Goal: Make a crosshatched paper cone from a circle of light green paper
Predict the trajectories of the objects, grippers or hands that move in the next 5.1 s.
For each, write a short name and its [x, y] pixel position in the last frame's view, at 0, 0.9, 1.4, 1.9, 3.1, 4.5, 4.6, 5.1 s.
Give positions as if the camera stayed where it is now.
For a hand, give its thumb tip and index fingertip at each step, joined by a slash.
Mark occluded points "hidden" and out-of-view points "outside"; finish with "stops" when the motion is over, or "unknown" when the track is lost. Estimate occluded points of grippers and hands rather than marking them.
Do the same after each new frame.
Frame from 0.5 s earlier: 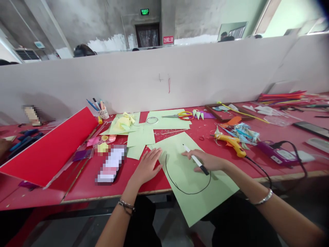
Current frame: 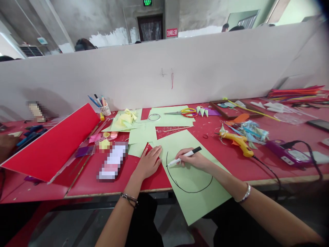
white marker with black cap: [185, 156] [183, 155] [184, 159] [185, 161] [197, 158] [201, 153] [194, 155] [189, 155]
light green paper sheet with large drawn circle: [190, 169] [190, 169] [190, 169] [190, 169] [188, 168] [186, 162] stops
right hand: [179, 156]/[177, 159] [177, 155]/[175, 158] [181, 154]/[176, 160] [181, 156]/[178, 166] [193, 162]/[186, 157] [194, 149]/[193, 154] [187, 152]/[189, 158] [184, 151]/[185, 157]

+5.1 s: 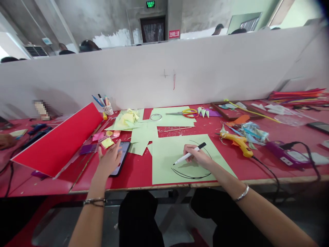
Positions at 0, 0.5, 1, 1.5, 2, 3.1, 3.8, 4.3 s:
white marker with black cap: [190, 154] [188, 157] [187, 156] [185, 154] [205, 142] [186, 155] [184, 149] [187, 145]
left hand: [120, 151]/[121, 140] [158, 161]/[160, 151] [159, 162]/[164, 154] [158, 162]/[163, 154] [161, 168]/[163, 158] [165, 174]/[163, 157] stops
right hand: [184, 150]/[185, 156] [182, 152]/[184, 159] [181, 154]/[182, 160] [179, 153]/[179, 156] [202, 140]/[197, 139] [185, 151]/[184, 156] [183, 149]/[181, 150] [184, 146]/[183, 146]

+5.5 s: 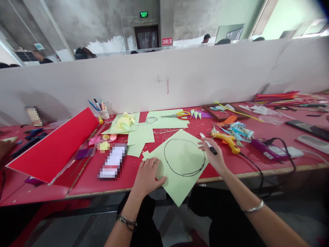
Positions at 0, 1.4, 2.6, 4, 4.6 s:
white marker with black cap: [208, 144] [201, 148] [186, 150] [194, 145] [228, 134]
light green paper sheet with large drawn circle: [180, 161] [195, 163] stops
left hand: [165, 176]/[161, 161] [166, 158]/[165, 144] [173, 168]/[165, 150] unknown
right hand: [202, 143]/[200, 141] [198, 156]/[198, 151] [183, 148]/[181, 152] [189, 141]/[188, 143] [222, 135]/[218, 131]

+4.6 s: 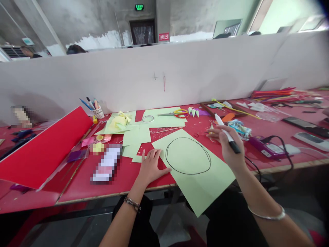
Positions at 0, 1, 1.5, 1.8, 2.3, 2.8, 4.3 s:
white marker with black cap: [227, 134] [204, 168] [198, 158] [183, 146] [176, 150] [174, 152] [186, 146]
light green paper sheet with large drawn circle: [191, 164] [189, 166] [184, 164] stops
left hand: [170, 169]/[162, 151] [147, 166]/[146, 155] [158, 170]/[153, 158] [152, 163]/[154, 153] [150, 163]/[153, 154] [150, 162]/[152, 153] [141, 167]/[142, 155]
right hand: [221, 135]/[216, 130] [198, 178]/[197, 168] [194, 165]/[190, 158] [178, 143]/[175, 146] [172, 147]/[173, 151] [171, 149]/[172, 152] [180, 142]/[177, 144]

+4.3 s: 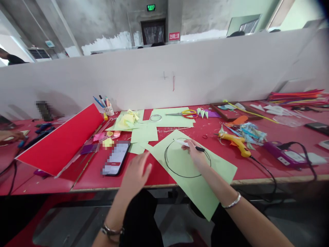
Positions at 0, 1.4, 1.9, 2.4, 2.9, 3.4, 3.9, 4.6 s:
white marker with black cap: [193, 146] [181, 151] [183, 150] [181, 153] [184, 152] [186, 146] [198, 151] [199, 143]
light green paper sheet with large drawn circle: [192, 165] [192, 165] [192, 165] [192, 165] [192, 165] [190, 166] [183, 163] [180, 163]
left hand: [148, 163]/[148, 152] [164, 166]/[163, 149] unknown
right hand: [187, 142]/[183, 144] [179, 148]/[177, 152] [182, 146]/[179, 153] [180, 148]/[178, 154] [184, 146]/[182, 155] [186, 141]/[181, 145] [191, 149]/[188, 144] [192, 138]/[188, 138]

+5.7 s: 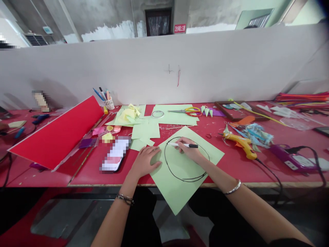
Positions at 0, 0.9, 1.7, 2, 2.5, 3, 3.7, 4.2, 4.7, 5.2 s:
white marker with black cap: [184, 145] [183, 146] [185, 146] [192, 148] [196, 166] [194, 144] [191, 148] [189, 151] [190, 154] [189, 151]
light green paper sheet with large drawn circle: [182, 163] [182, 163] [182, 163] [182, 162] [188, 165] [193, 159] stops
left hand: [161, 162]/[162, 150] [161, 162]/[162, 150] [161, 162]/[162, 150] [157, 157]/[158, 149] [162, 169]/[160, 154] [163, 156]/[167, 148] stops
right hand: [178, 143]/[177, 146] [178, 143]/[177, 146] [181, 142]/[177, 148] [186, 151]/[181, 146] [190, 167]/[190, 162] [189, 140]/[183, 142] [187, 145]/[186, 148] [186, 147]/[184, 152] [188, 149]/[186, 157] [186, 147]/[184, 152]

